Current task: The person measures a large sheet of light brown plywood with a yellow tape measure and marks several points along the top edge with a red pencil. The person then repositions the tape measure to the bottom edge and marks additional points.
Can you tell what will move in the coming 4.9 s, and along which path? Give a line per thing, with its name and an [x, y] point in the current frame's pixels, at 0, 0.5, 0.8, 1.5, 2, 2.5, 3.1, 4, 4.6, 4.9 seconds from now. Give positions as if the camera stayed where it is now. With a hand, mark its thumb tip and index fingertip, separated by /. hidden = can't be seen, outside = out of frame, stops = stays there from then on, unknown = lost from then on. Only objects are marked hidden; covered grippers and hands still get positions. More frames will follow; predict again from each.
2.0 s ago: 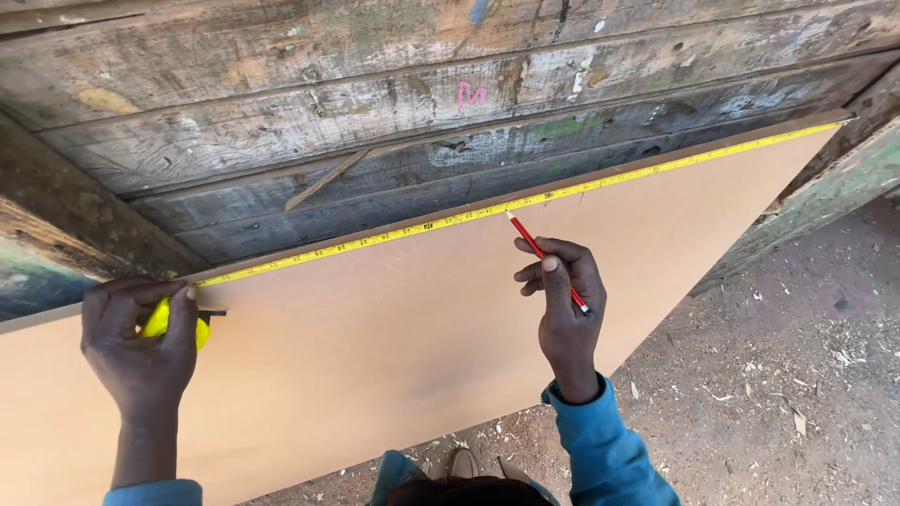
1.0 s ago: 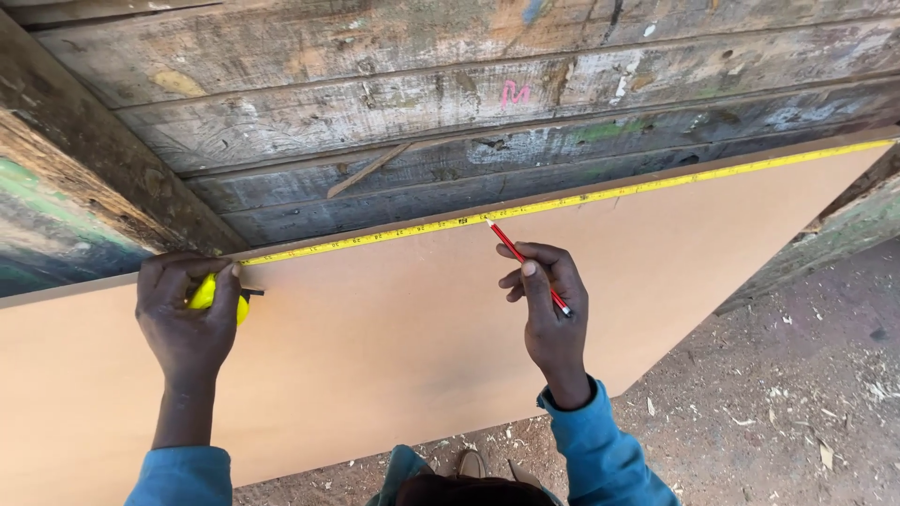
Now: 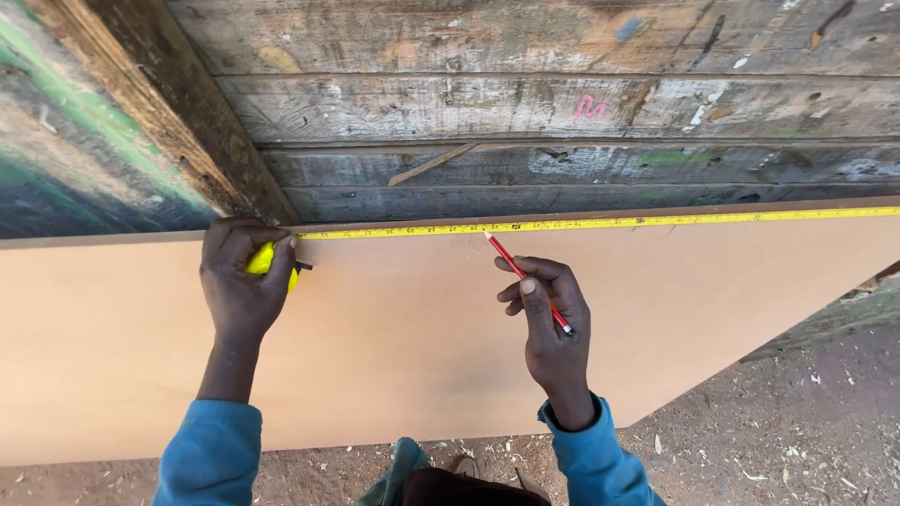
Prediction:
red pencil: [529, 284] [495, 279] [480, 279] [434, 276] [430, 278] [459, 292] [434, 266] [410, 267] stops
right hand: [530, 282]/[516, 264] [498, 278]/[485, 261] [482, 278]/[469, 261] [434, 277]/[420, 264] [429, 276]/[414, 262] [429, 281]/[442, 281] [393, 249]/[395, 239] [377, 248]/[371, 241] stops

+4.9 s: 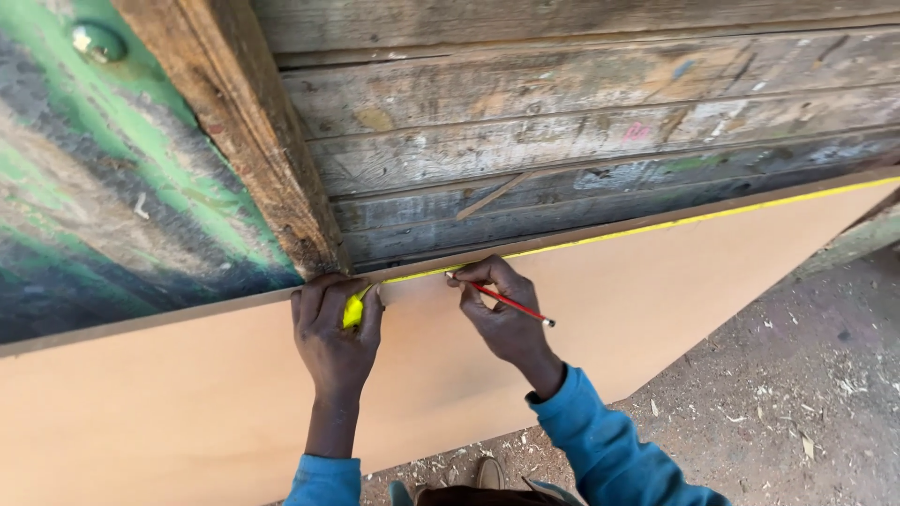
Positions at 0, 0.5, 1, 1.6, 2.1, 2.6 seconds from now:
yellow tape measure: [354, 311] [360, 324] [522, 462] [501, 368] [504, 316] [502, 303]
red pencil: [501, 298] [492, 472] [689, 436] [707, 336] [736, 261] [732, 263]
left hand: [368, 286]/[365, 287] [373, 302]/[374, 300] [510, 458]/[515, 459] [507, 355]/[509, 360] [517, 305]/[518, 301] [517, 289]/[519, 282]
right hand: [462, 290]/[454, 281] [461, 481]/[454, 485] [660, 390]/[630, 380] [682, 307]/[670, 300] [705, 233]/[708, 228] [701, 233]/[704, 227]

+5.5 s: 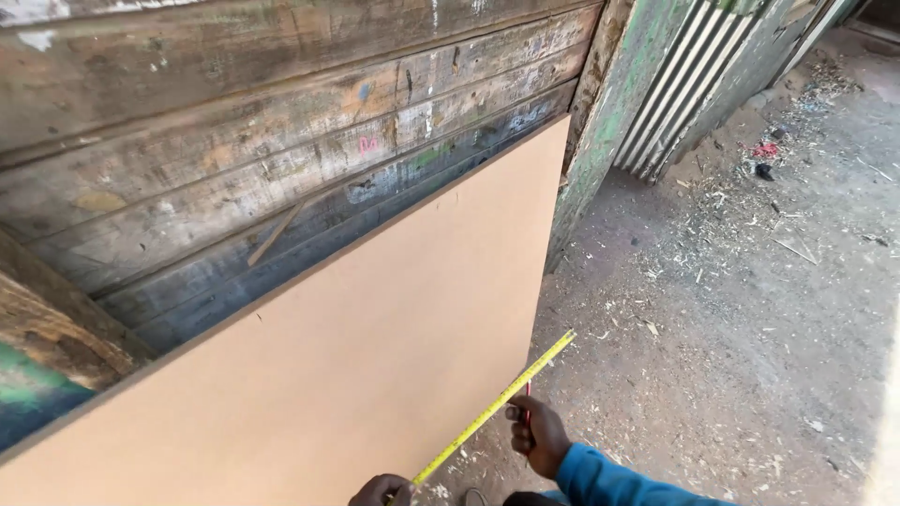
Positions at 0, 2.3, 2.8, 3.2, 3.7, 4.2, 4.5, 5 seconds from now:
yellow tape measure: [411, 485] [494, 413] [497, 392] [466, 434] [419, 496] stops
red pencil: [527, 402] [550, 377] [525, 380] [514, 421] [530, 394] [516, 401] stops
right hand: [510, 398]/[516, 403] [541, 370]/[541, 373] [515, 376]/[516, 377] [538, 441]/[535, 445] [517, 396]/[521, 394] [501, 404]/[501, 403] stops

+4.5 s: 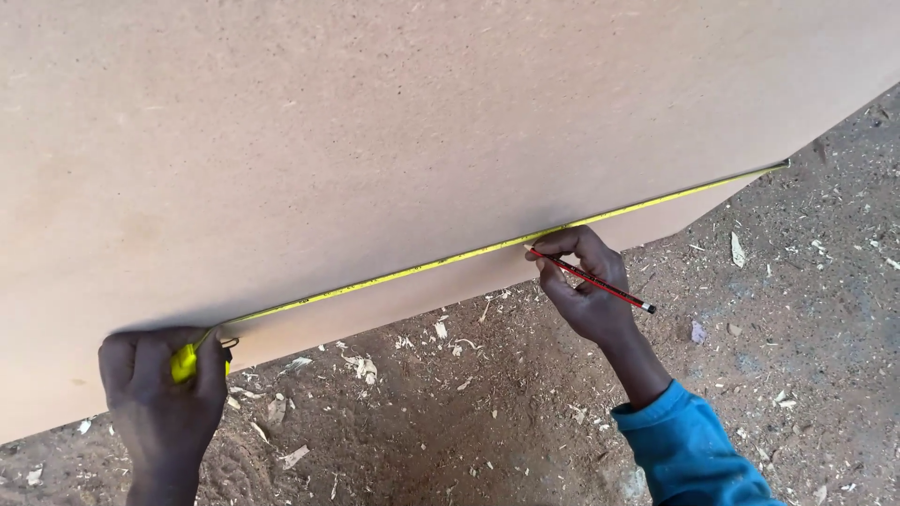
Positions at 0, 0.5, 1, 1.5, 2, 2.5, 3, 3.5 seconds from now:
red pencil: [591, 280] [587, 282] [566, 291] [569, 287] [552, 292] [546, 290] [545, 288] [553, 282]
right hand: [541, 260]/[541, 253] [540, 261]/[536, 257] [519, 270]/[517, 265] [523, 267]/[521, 263] [507, 272]/[504, 267] [499, 268]/[501, 264] [505, 270]/[498, 264] [509, 265]/[502, 259]

